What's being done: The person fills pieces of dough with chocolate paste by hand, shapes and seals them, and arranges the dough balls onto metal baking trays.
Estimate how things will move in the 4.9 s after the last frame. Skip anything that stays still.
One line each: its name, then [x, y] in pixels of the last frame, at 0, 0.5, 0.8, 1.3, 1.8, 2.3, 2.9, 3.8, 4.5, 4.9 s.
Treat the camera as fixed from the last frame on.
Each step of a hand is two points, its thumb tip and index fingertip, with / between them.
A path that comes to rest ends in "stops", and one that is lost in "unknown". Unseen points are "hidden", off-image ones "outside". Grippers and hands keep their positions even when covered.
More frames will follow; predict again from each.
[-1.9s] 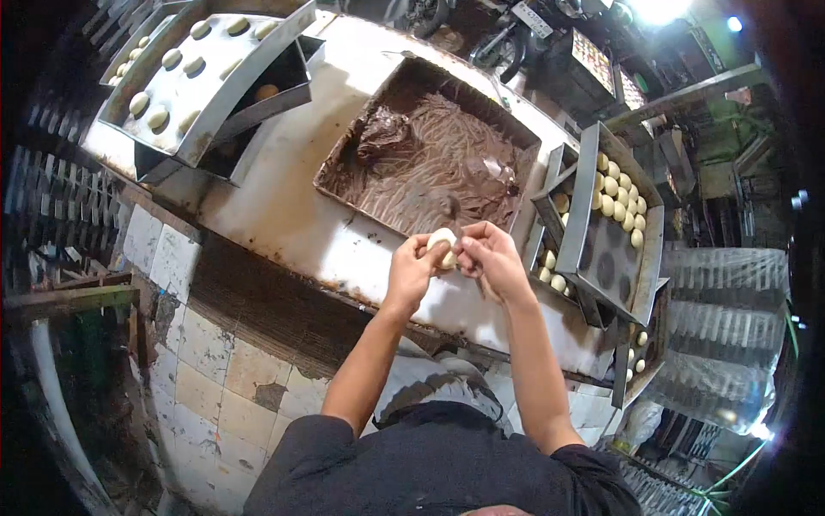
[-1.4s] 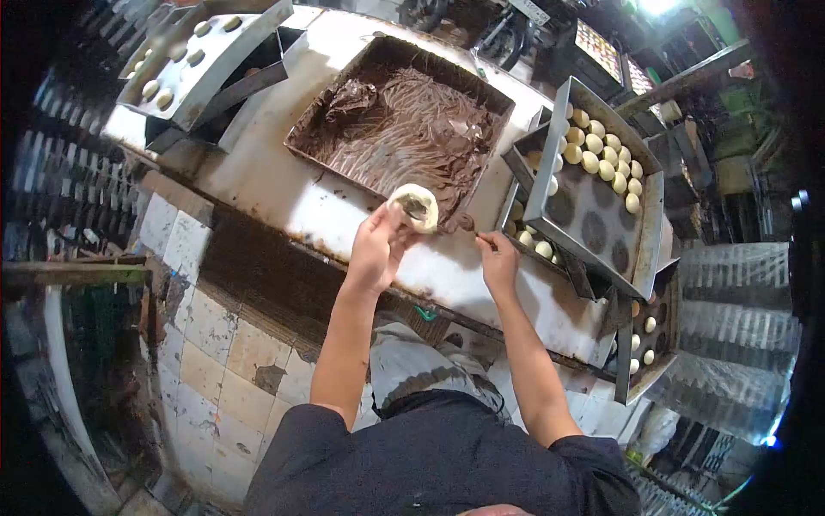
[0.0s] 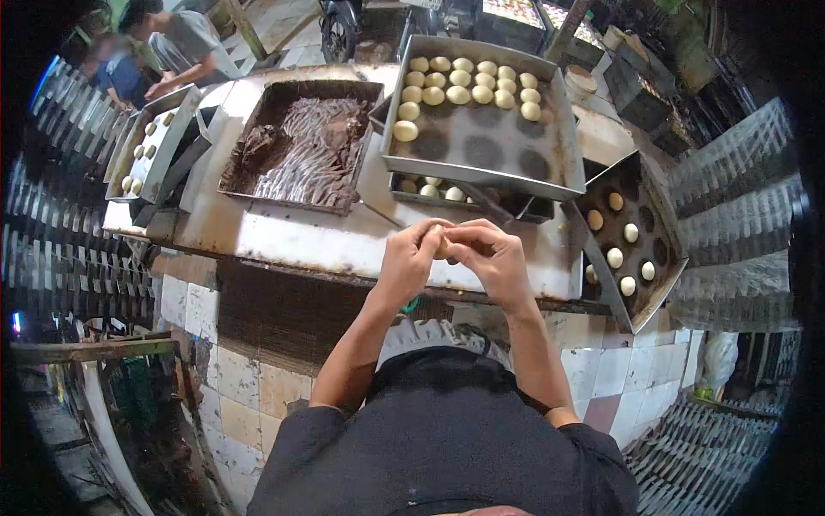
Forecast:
metal spoon: [376, 212] [376, 212] [376, 212] [368, 188] [360, 166] [352, 146] [294, 185] [372, 214] stops
dough ball: [441, 241] [509, 262] [547, 240] [596, 209] [631, 185] stops
dough ball: [405, 130] [405, 130] [405, 130] [403, 129] [404, 150] [287, 246] [320, 194] [440, 288] [525, 289] [502, 250]
left hand: [442, 227]/[450, 228] [508, 237]/[511, 248] [603, 229]/[608, 220] [462, 141]/[444, 121] [382, 141]/[374, 138] [264, 234]/[273, 228] [284, 180]/[300, 181] [434, 285]/[442, 270] [544, 286]/[536, 294] [446, 237]/[456, 233]
right hand: [453, 244]/[449, 235] [511, 241]/[512, 227] [600, 246]/[579, 233] [643, 156]/[646, 152] [371, 212]/[376, 187] [337, 157]/[336, 153] [281, 185]/[284, 183] [469, 315]/[461, 305] [546, 289]/[549, 275] [493, 238]/[499, 238]

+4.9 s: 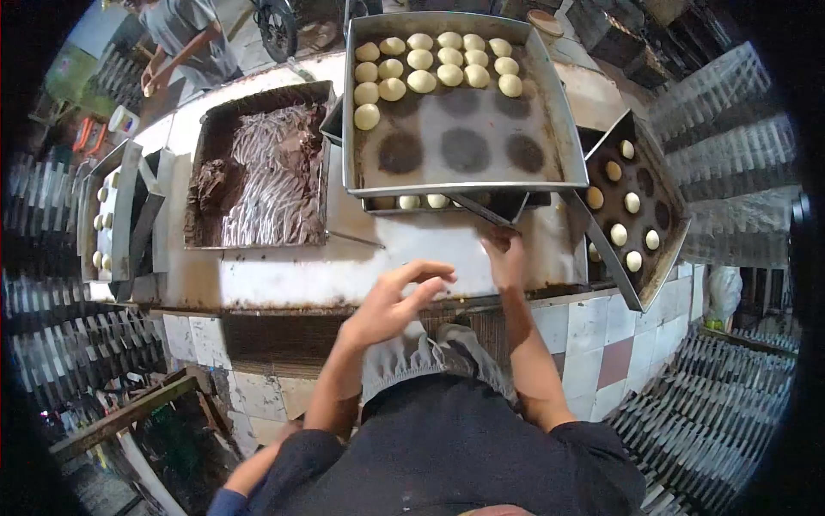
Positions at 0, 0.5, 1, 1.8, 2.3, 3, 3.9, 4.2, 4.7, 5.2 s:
metal spoon: [353, 239] [353, 239] [353, 239] [353, 239] [318, 211] [282, 234] [353, 248] stops
dough ball: [498, 241] [487, 269] [485, 255] [645, 179] stops
dough ball: [367, 116] [367, 116] [474, 147] [341, 286] [247, 281] [261, 260] [403, 301] [496, 330] [456, 304] [462, 286]
left hand: [440, 285]/[450, 272] [395, 126]/[371, 101] [484, 133]/[475, 133] [353, 276]/[361, 288] [235, 268]/[244, 268] [257, 260]/[268, 254] [397, 311]/[408, 283] [489, 314]/[493, 296] [451, 292]/[459, 280] [460, 272]/[464, 269]
right hand: [488, 239]/[494, 236] [479, 261]/[479, 252] [503, 254]/[511, 245] [346, 288]/[340, 268] [302, 216]/[300, 205] [263, 233]/[265, 229] [434, 324]/[414, 278] [523, 341]/[515, 341] [474, 320]/[471, 309] [473, 282]/[471, 274]

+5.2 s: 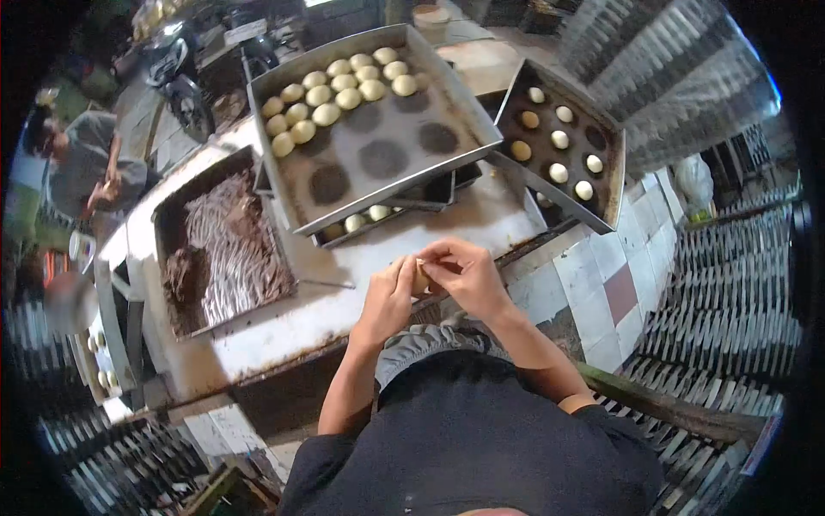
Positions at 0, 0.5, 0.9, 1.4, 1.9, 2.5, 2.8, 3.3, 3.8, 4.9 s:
dough ball: [420, 275] [561, 167] [613, 124] [602, 137] [602, 137] [602, 137] [602, 137] [602, 137] [602, 137] hidden
square metal baking tray: [558, 144] [558, 144] [558, 144] [564, 143] [577, 152] stops
left hand: [413, 263]/[419, 260] [568, 164]/[563, 162] [574, 160]/[565, 144] [473, 249]/[469, 238] [499, 299]/[498, 291] [559, 364]/[569, 353] [586, 416]/[589, 404] [560, 426]/[558, 415] [662, 494]/[665, 478] [565, 183]/[541, 170]
right hand: [427, 266]/[422, 260] [575, 159]/[555, 151] [605, 124]/[610, 115] [562, 198]/[575, 205] [568, 281]/[578, 269] unknown

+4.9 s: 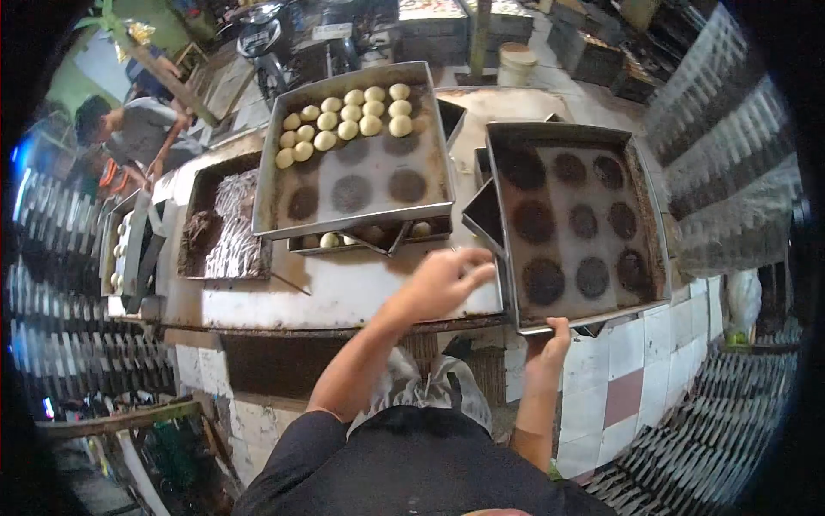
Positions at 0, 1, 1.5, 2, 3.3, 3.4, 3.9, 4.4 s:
metal spoon: [289, 281] [289, 281] [289, 281] [269, 267] [263, 268] [272, 264] [278, 275] [278, 275]
dough ball: [401, 125] [310, 268] [269, 359] [178, 310] [203, 262] [198, 264] [158, 374] [207, 435]
square metal baking tray: [576, 222] [566, 217] [564, 209] stops
left hand: [490, 267]/[479, 245] [297, 256]/[323, 245] [281, 354]/[289, 347] [177, 303]/[186, 301] [201, 265]/[211, 256] [197, 267]/[208, 258] [172, 366]/[182, 346] [218, 427]/[211, 412]
right hand: [551, 317]/[545, 310] [537, 302]/[550, 296] [261, 348]/[265, 330] [256, 272]/[259, 267] [256, 270]/[260, 270] [269, 267]/[274, 267] [173, 377]/[169, 348] [233, 415]/[231, 406]

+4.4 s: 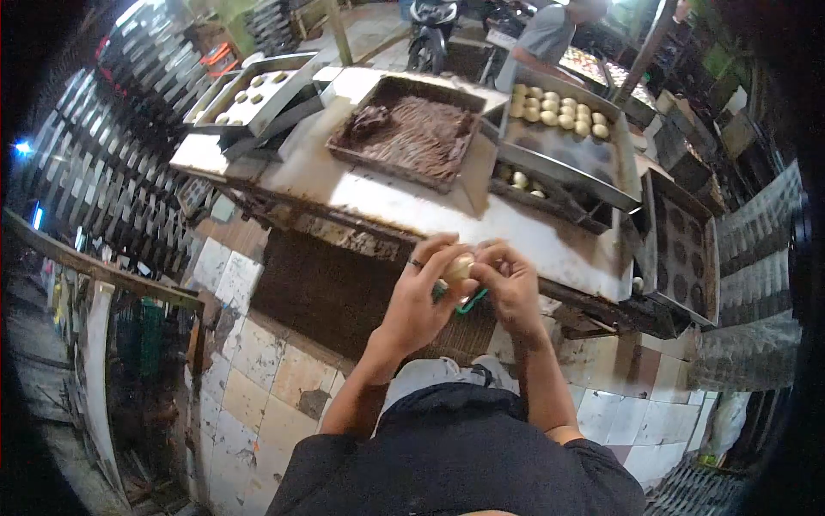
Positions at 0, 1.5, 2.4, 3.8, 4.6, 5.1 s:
metal spoon: [465, 193] [465, 193] [465, 193] [432, 151] [465, 187] [468, 202]
dough ball: [459, 270] hidden [664, 274] stops
dough ball: [531, 115] [535, 104] [571, 238] [359, 153] [409, 144] [566, 203]
left hand: [467, 269]/[463, 249] [538, 122]/[537, 109] [575, 236]/[567, 230] [359, 152]/[365, 150] [394, 142]/[409, 143] [562, 196]/[560, 196]
right hand: [472, 269]/[473, 258] [576, 251]/[579, 252] [652, 228]/[652, 226] [433, 151]/[433, 147] [462, 183]/[465, 183] [580, 217]/[580, 200]

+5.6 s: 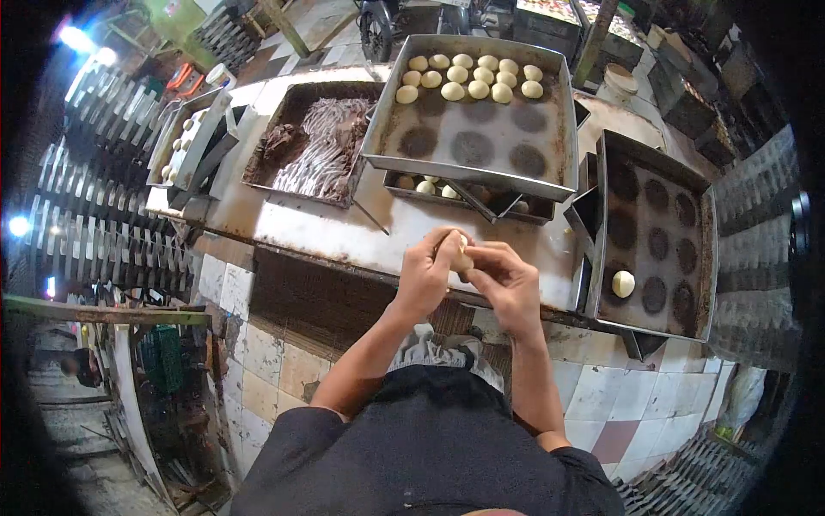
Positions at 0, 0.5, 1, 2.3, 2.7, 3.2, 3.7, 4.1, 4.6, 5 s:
metal spoon: [369, 215] [369, 215] [369, 215] [369, 215] [347, 150] [305, 197] [366, 200] [369, 214] stops
dough ball: [459, 253] [489, 251] [488, 256] [619, 222] stops
dough ball: [452, 92] [452, 92] [441, 101] [354, 253] [284, 183] [306, 189] [325, 184] [408, 241] [508, 268] [487, 263]
left hand: [467, 245]/[471, 245] [403, 218]/[422, 205] [433, 100]/[432, 92] [336, 224]/[349, 231] [257, 169]/[268, 168] [280, 175]/[289, 174] [294, 178]/[308, 167] [379, 223]/[396, 221] [518, 266]/[525, 263] [469, 244]/[476, 231]
right hand: [474, 264]/[475, 255] [474, 242]/[487, 239] [478, 243]/[486, 238] [366, 210]/[370, 203] [327, 161]/[327, 154] [285, 170]/[289, 169] [355, 199]/[358, 189] [395, 256]/[395, 235] [525, 295]/[527, 283] [473, 257]/[485, 244]

